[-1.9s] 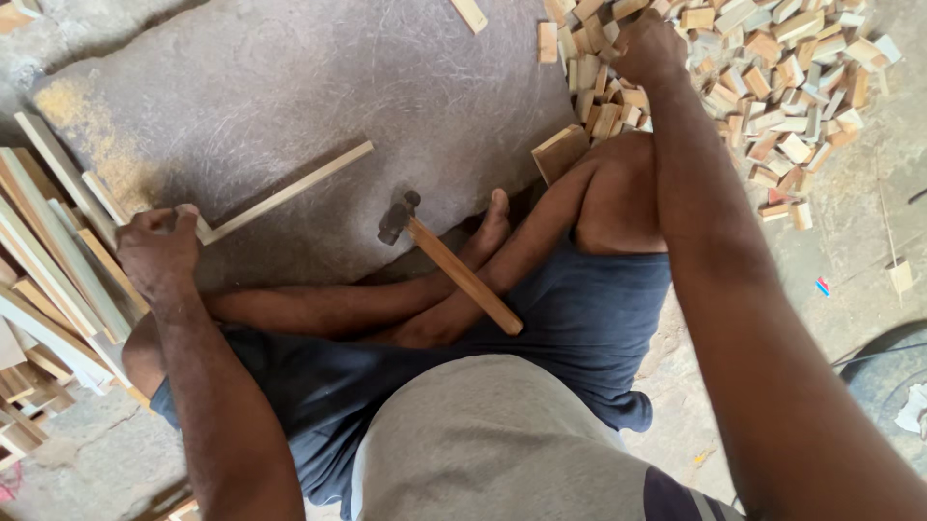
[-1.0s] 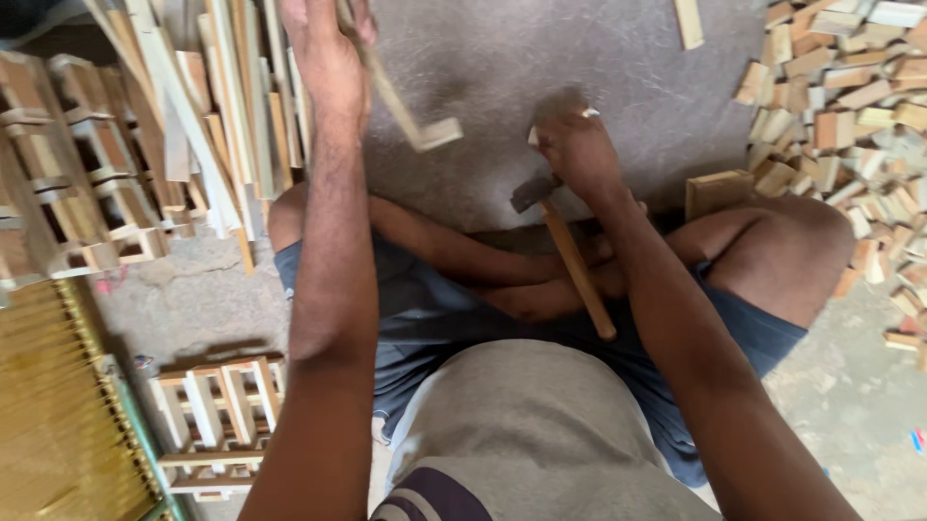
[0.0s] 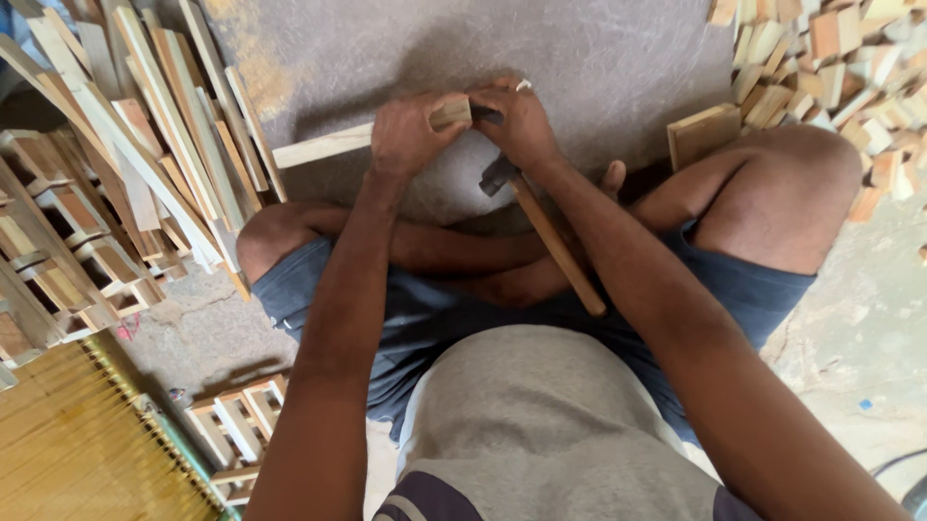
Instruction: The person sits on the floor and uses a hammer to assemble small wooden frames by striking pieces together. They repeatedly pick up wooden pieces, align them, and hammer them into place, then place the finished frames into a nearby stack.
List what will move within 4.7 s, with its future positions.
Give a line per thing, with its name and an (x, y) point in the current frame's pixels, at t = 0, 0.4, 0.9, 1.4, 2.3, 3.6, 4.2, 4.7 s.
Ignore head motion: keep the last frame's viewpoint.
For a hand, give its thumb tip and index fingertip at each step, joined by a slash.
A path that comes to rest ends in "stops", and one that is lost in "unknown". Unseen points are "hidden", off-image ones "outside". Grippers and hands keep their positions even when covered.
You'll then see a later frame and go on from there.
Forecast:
hammer with wooden handle: (543, 232) (543, 232) (543, 232) (543, 232) (543, 232) (538, 182) (541, 182) (537, 96)
wooden frame built on a slat with pale end block: (365, 135) (381, 86) (373, 76) (385, 67) (379, 63) (394, 57) (391, 85) (390, 84)
left hand: (467, 125)/(459, 96) (451, 104)/(452, 85) (455, 90)/(450, 73) (461, 83)/(454, 66) (460, 77)/(451, 60) (473, 75)/(461, 46) (479, 79)/(468, 48) (482, 82)/(463, 6)
right hand: (474, 121)/(468, 97) (444, 113)/(457, 80) (449, 91)/(465, 76) (453, 115)/(466, 87) (452, 114)/(468, 52) (531, 183)/(544, 150) (533, 184)/(542, 189) (541, 133)/(552, 105)

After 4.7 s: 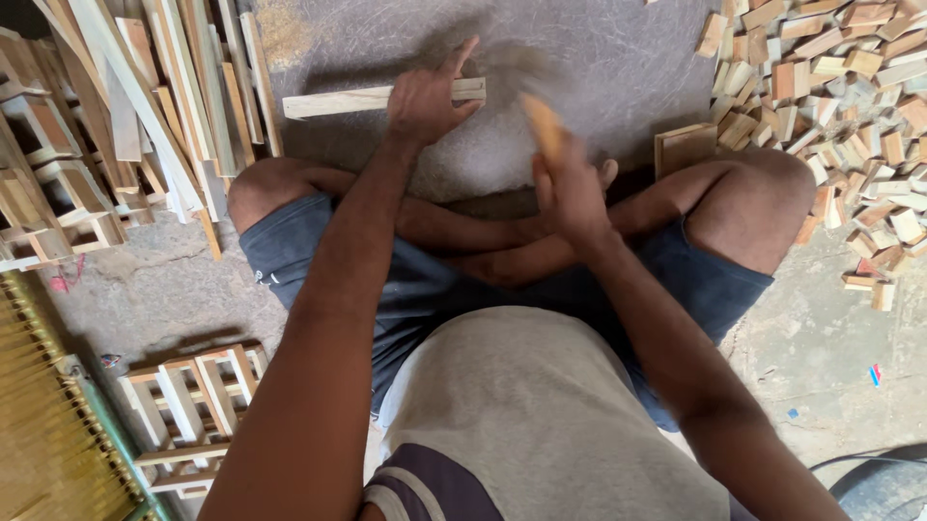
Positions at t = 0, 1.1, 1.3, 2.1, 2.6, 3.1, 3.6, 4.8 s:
hammer with wooden handle: (545, 133) (537, 212) (539, 214) (544, 189) (545, 196) (568, 156) (560, 89) (568, 145)
wooden frame built on a slat with pale end block: (382, 98) (419, 99) (419, 99) (419, 99) (384, 95) (386, 101) (396, 99) (403, 96)
two-tone wooden slat: hidden (133, 86) (116, 91) (397, 79) (404, 84) (401, 93) stops
left hand: (480, 111)/(472, 40) (172, 72)/(101, 41) (149, 71)/(113, 52) outside (504, 96)/(499, 62) (501, 97)/(500, 59) (512, 94)/(513, 33) (499, 103)/(494, 76)
right hand: (536, 166)/(549, 142) (513, 201)/(542, 189) (511, 199)/(539, 186) (519, 219)/(533, 183) (536, 198)/(555, 166) (561, 189)/(571, 187) (559, 141)/(570, 130) (557, 172)/(560, 181)

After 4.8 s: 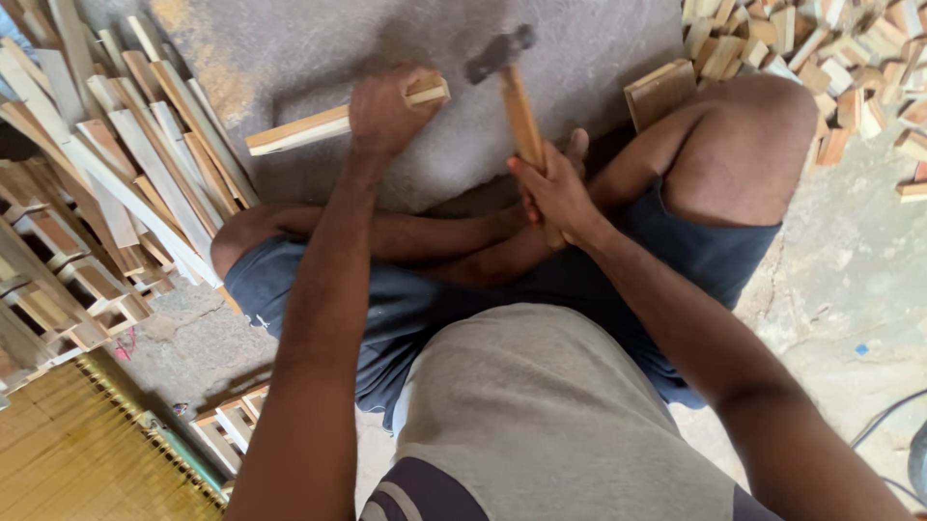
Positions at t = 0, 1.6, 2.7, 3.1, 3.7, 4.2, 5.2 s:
hammer with wooden handle: (524, 127) (477, 197) stops
wooden frame built on a slat with pale end block: (345, 122) (379, 158) (215, 484) (216, 471) stops
two-tone wooden slat: (345, 124) (379, 157) hidden hidden hidden hidden hidden
wooden frame built on a slat with orange end blocks: hidden hidden hidden hidden hidden (65, 153) (238, 120)
left hand: (443, 101)/(431, 75) (222, 115)/(247, 61) (257, 421)/(253, 452) (246, 437)/(238, 437) (207, 290)/(204, 273) (87, 156)/(48, 166) (152, 75)/(167, 39)
right hand: (513, 161)/(521, 168) (412, 220)/(402, 180) (411, 204)/(403, 182) (455, 183)/(451, 156) (448, 206)/(440, 177) (487, 193)/(466, 176) outside

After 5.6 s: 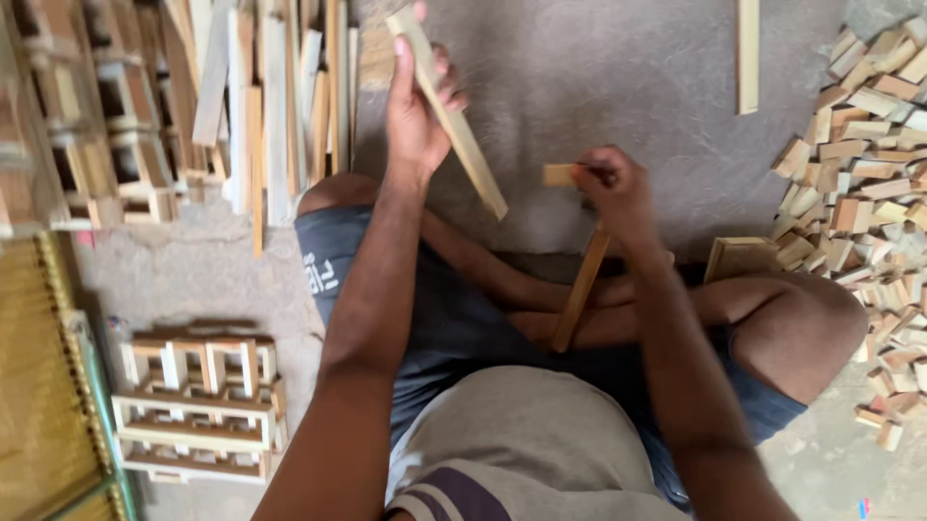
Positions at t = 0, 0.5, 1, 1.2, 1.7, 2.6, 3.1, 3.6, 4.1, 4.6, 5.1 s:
hammer with wooden handle: (585, 275) (585, 275) (585, 275) (585, 275) (585, 275) (605, 262) (609, 208) (609, 274) stops
wooden frame built on a slat with orange end blocks: (448, 114) (443, 117) (436, 147) (460, 129) (458, 134) (462, 142) (455, 140) (529, 130) (545, 148) (493, 74) (487, 147)
small orange wooden block: (563, 175) (542, 160) (563, 166) (565, 152) (550, 150) hidden hidden (471, 81) (490, 112) hidden hidden
small reddish wooden block: hidden hidden hidden hidden hidden hidden hidden hidden (865, 171) (563, 152) (552, 162)
left hand: (390, 46)/(424, 17) (372, 50)/(402, 56) (374, 59)/(409, 60) (400, 53)/(433, 49) (551, 154)/(553, 118) (545, 161)/(550, 134) (543, 161)/(544, 133) (436, 84)/(422, 98) (489, 117)/(477, 95) (557, 60)/(550, 36) (558, 169)/(568, 139)
right hand: (577, 163)/(578, 156) (537, 169)/(549, 148) (548, 180)/(552, 158) (551, 164)/(558, 142) (547, 161)/(553, 140) (587, 265)/(589, 268) (610, 237)/(626, 215) (739, 241)/(761, 230) (889, 181)/(904, 154) (570, 166)/(579, 137) (560, 167)/(570, 142)

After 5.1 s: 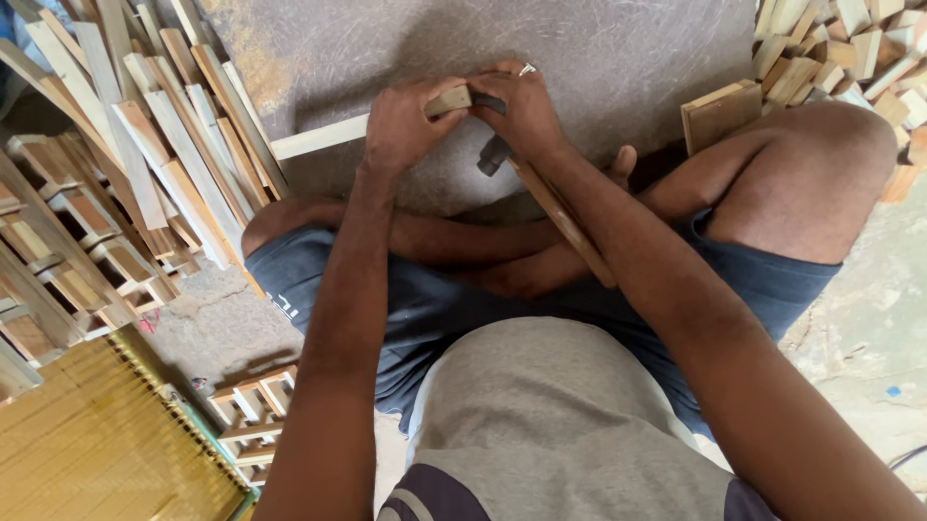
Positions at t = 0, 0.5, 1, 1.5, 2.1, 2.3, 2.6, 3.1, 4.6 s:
hammer with wooden handle: (547, 205) (547, 205) (557, 192) (549, 115) (547, 213) (534, 218) (522, 217) stops
wooden frame built on a slat with orange end blocks: (368, 126) (371, 125) (375, 122) (378, 111) (397, 99) (407, 120) (398, 122) (398, 122) (370, 117)
small orange wooden block: hidden hidden hidden hidden (499, 67) (494, 106) (487, 106) (487, 106) hidden
small reddish wooden block: (466, 104) (462, 105) hidden hidden (301, 101) (330, 118) (326, 121) (326, 121) hidden
whitish wooden slat: hidden hidden hidden hidden hidden hidden (139, 151) (114, 118) (368, 108)
left hand: (463, 114)/(459, 78) (468, 110)/(458, 81) (470, 107)/(464, 78) (477, 103)/(458, 24) (325, 112)/(304, 100) (332, 159)/(320, 128) (186, 144)/(131, 143) (122, 134)/(102, 128) (469, 93)/(459, 62)
right hand: (470, 109)/(466, 78) (468, 114)/(466, 86) (535, 190)/(550, 177) (555, 149)/(565, 124) (533, 208)/(553, 186) (521, 209)/(537, 177) (493, 142)/(524, 74) (459, 164)/(466, 122) (512, 164)/(516, 138)

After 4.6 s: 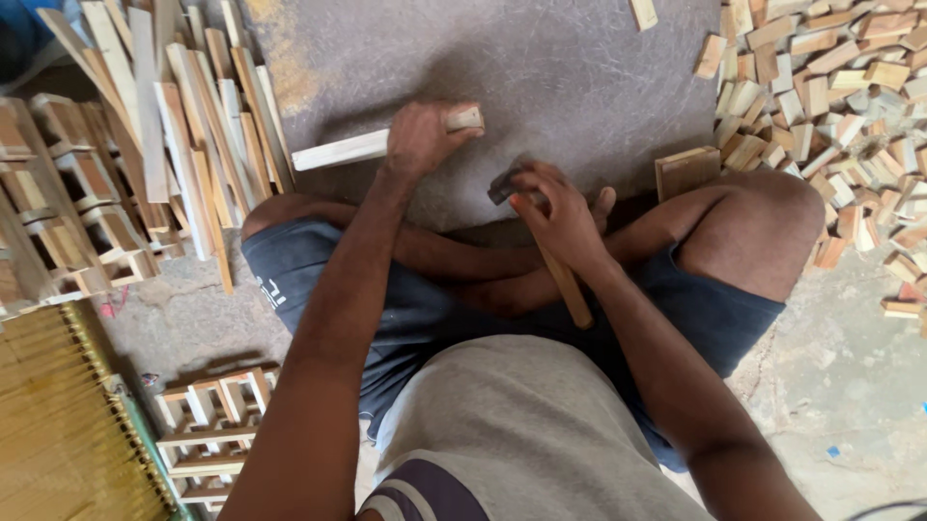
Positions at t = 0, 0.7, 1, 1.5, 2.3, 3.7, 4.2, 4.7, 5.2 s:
hammer with wooden handle: (552, 253) (552, 253) (552, 253) (585, 162) (560, 194) (605, 140) (536, 133) (541, 207) (541, 207)
wooden frame built on a slat with orange end blocks: (382, 149) (365, 132) (371, 127) (381, 125) (375, 100) (401, 117) (394, 124) (470, 130) (177, 326)
whitish wooden slat: (382, 140) (363, 121) (371, 117) (381, 119) (372, 97) (401, 123) (394, 130) (483, 144) (171, 344)
left hand: (475, 138)/(468, 111) (465, 118)/(456, 105) (466, 114)/(461, 97) (479, 122)/(470, 65) (285, 76)/(280, 56) (494, 110)/(488, 89) (487, 115)/(455, 34) (485, 60)/(495, 35) (213, 347)/(134, 337)
right hand: (512, 200)/(516, 179) (460, 124)/(468, 111) (488, 110)/(492, 109) (560, 207)/(583, 194) (543, 205)/(552, 212) (572, 156)/(590, 134) (551, 165)/(564, 145) (521, 223)/(543, 179) (359, 366)/(341, 305)

